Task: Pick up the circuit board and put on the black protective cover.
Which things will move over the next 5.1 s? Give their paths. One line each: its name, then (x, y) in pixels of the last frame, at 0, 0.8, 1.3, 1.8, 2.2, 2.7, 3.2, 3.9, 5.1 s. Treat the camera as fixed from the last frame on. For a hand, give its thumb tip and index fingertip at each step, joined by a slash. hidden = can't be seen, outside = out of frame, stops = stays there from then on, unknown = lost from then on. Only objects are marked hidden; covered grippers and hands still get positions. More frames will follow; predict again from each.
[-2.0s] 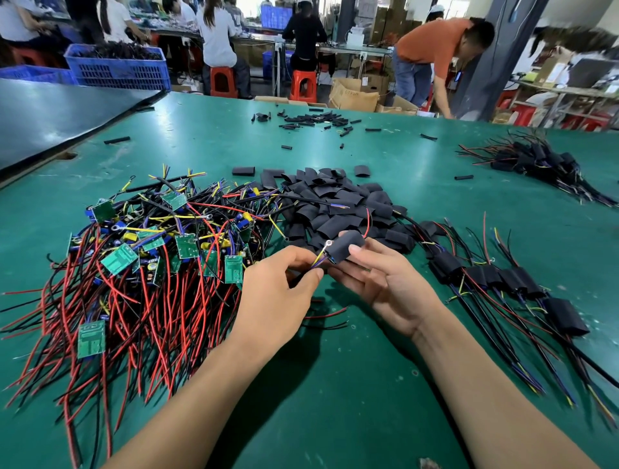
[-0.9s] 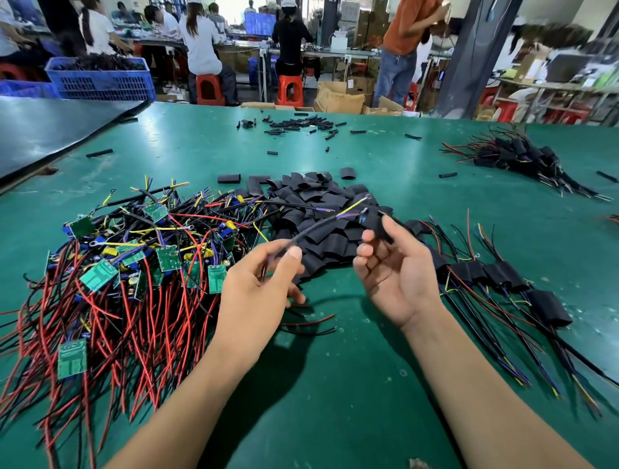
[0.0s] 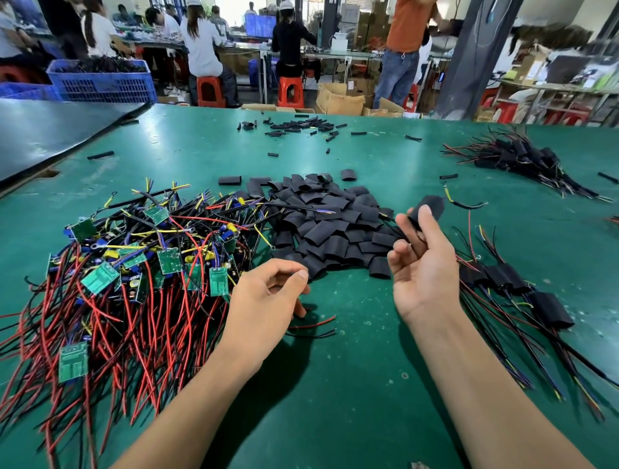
wired circuit board in black sleeve: (427, 210) (457, 264) stops
green circuit board with long wires: hidden hidden hidden (258, 281) (295, 251) (308, 272) (325, 291) (315, 352) (300, 274)
left hand: (299, 273)/(307, 274) (310, 288)/(317, 292) (318, 301)/(317, 308) (334, 296)/(334, 294) (286, 255)/(284, 286) (305, 267)/(310, 281) (324, 288)/(343, 298) (320, 341)/(343, 369) (312, 284)/(307, 264)
right hand: (418, 209)/(410, 214) (367, 233)/(363, 246) (304, 312)/(289, 310) (303, 289)/(300, 288) (337, 245)/(334, 249) (319, 269)/(329, 284) (320, 258)/(303, 258) (341, 234)/(304, 241) (337, 267)/(332, 250)

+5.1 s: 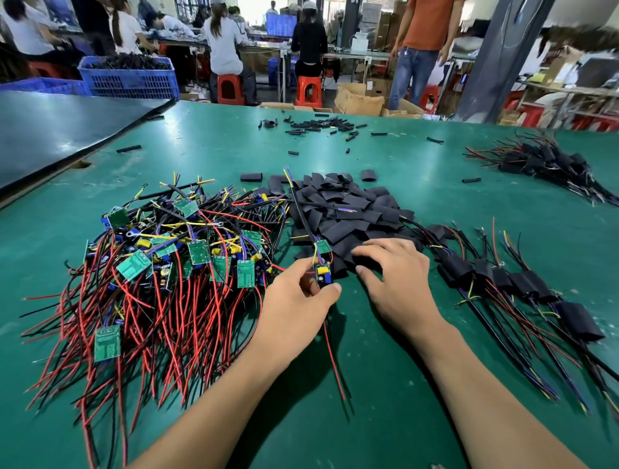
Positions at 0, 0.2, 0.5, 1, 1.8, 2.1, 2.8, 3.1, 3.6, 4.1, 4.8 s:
green circuit board with long wires: (323, 272) (324, 271) (326, 258) (316, 253) (276, 245) (310, 265) (335, 301) (315, 303) (307, 304) stops
black protective sleeve: hidden (378, 257) (364, 255) (368, 251) (375, 244) (361, 246) (364, 247) (382, 235) (390, 233) (381, 229) (354, 247)
left hand: (335, 283)/(330, 263) (338, 279)/(336, 262) (331, 261)/(333, 255) (327, 255)/(315, 255) (290, 238)/(261, 244) (330, 265)/(311, 251) (338, 277)/(343, 271) (323, 277)/(336, 267) (325, 267)/(335, 268) (333, 269)/(339, 272) (337, 272)/(343, 276)
right hand: (358, 266)/(354, 250) (354, 259)/(359, 236) (348, 252)/(345, 240) (339, 253)/(324, 268) (376, 226)/(351, 251) (369, 231)/(339, 246) (371, 231)/(343, 246) (391, 225)/(369, 236) (397, 228)/(383, 237) (391, 226)/(377, 231) (358, 241)/(355, 247)

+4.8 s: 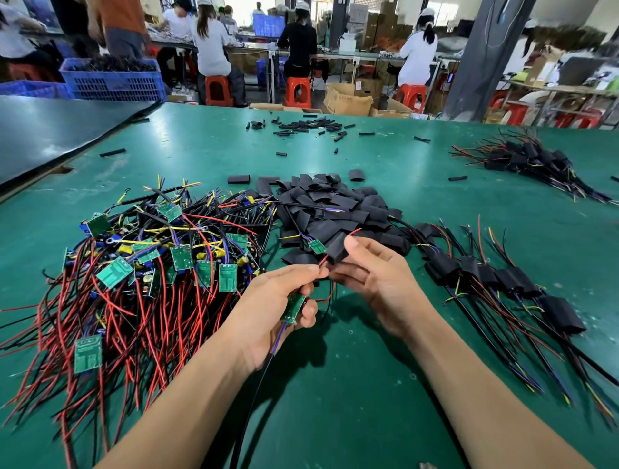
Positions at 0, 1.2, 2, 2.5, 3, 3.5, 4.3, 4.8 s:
green circuit board with long wires: (294, 308) (318, 268) (319, 270) (318, 273) (319, 275) (320, 267) (315, 259) (321, 262)
black protective sleeve: (339, 249) (336, 253) (331, 255) (328, 263) (325, 267) (330, 258) (326, 252) (329, 250)
left hand: (323, 274)/(329, 277) (319, 275)/(316, 262) (322, 277)/(320, 263) (316, 283)/(316, 272) (320, 285)/(311, 281) (321, 274)/(313, 270) (313, 266)/(308, 265) (311, 257)/(318, 276)
right hand: (342, 242)/(340, 248) (337, 243)/(336, 254) (337, 238)/(332, 260) (329, 247)/(330, 263) (324, 248)/(329, 268) (338, 246)/(318, 257) (337, 245)/(320, 244) (336, 235)/(322, 253)

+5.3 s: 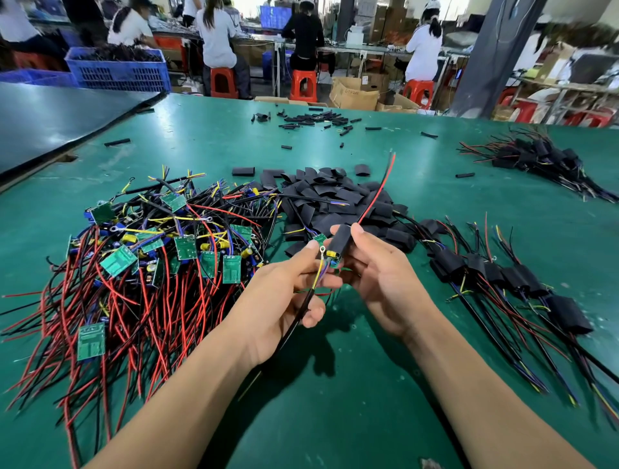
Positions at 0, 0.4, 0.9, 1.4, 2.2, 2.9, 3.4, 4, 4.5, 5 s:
green circuit board with long wires: (333, 253) (332, 258) (329, 258) (320, 253) (328, 261) (329, 250) (326, 247) (322, 246) (321, 247) (322, 254)
black protective sleeve: (339, 241) (339, 247) (335, 248) (325, 248) (329, 258) (331, 247) (328, 244) (323, 243) (323, 244) (323, 252)
left hand: (322, 245)/(335, 272) (346, 283)/(325, 265) (328, 268)/(327, 267) (318, 265)/(313, 258) (338, 277)/(322, 273) (315, 256)/(319, 264) (315, 255)/(322, 266) (313, 253)/(314, 261) (313, 256)/(313, 241) (317, 265)/(309, 259)
right hand: (349, 229)/(327, 238) (347, 234)/(333, 238) (346, 235)/(328, 241) (325, 250)/(316, 244) (329, 245)/(316, 250) (334, 237)/(322, 233) (328, 243)/(317, 239) (325, 242)/(313, 241) (323, 243)/(309, 243) (324, 249)/(316, 241)

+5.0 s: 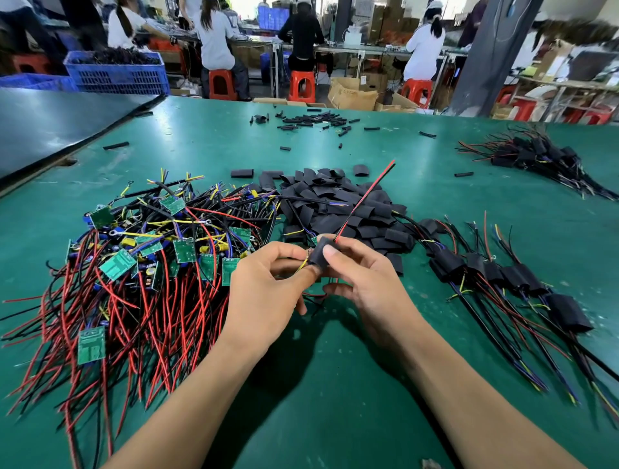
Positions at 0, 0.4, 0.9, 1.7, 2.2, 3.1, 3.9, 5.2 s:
left hand: (316, 266)/(308, 261) (320, 270)/(321, 254) (322, 274)/(328, 260) (320, 256)/(329, 277) (319, 260)/(326, 262) (310, 260)/(310, 262) (311, 266)/(315, 273) (312, 267)/(320, 270)
right hand: (323, 250)/(315, 242) (333, 237)/(318, 245) (341, 242)/(322, 236) (332, 240)/(323, 251) (335, 232)/(343, 263) (325, 262)/(327, 256) (327, 267)/(326, 275) (328, 271)/(327, 277)

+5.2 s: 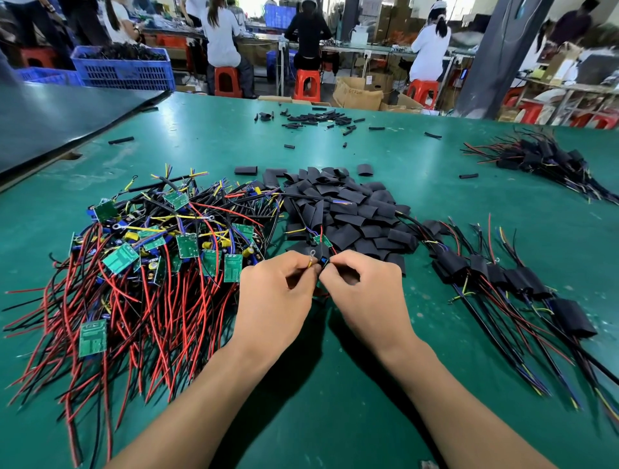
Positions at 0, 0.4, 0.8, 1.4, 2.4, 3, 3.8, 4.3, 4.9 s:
green circuit board with long wires: (322, 255) (325, 256) (324, 254) (324, 248) (323, 241) (316, 247) (317, 257) (314, 254) (315, 252)
black protective sleeve: (322, 252) (327, 253) (326, 252) (328, 245) (325, 239) (318, 246) (321, 257) (316, 254) (315, 250)
left hand: (314, 265)/(322, 268) (315, 266)/(320, 266) (309, 262)/(320, 258) (314, 256)/(320, 252) (316, 253)/(317, 234) (312, 255)/(315, 240) (310, 260)/(318, 252) (309, 256)/(313, 256) (310, 262)/(310, 258)
right hand: (330, 269)/(329, 276) (331, 269)/(333, 277) (327, 273)/(321, 278) (334, 241)/(322, 250) (331, 245)/(333, 240) (321, 256)/(318, 251) (321, 267)/(320, 248) (323, 262)/(323, 259) (326, 265)/(325, 262)

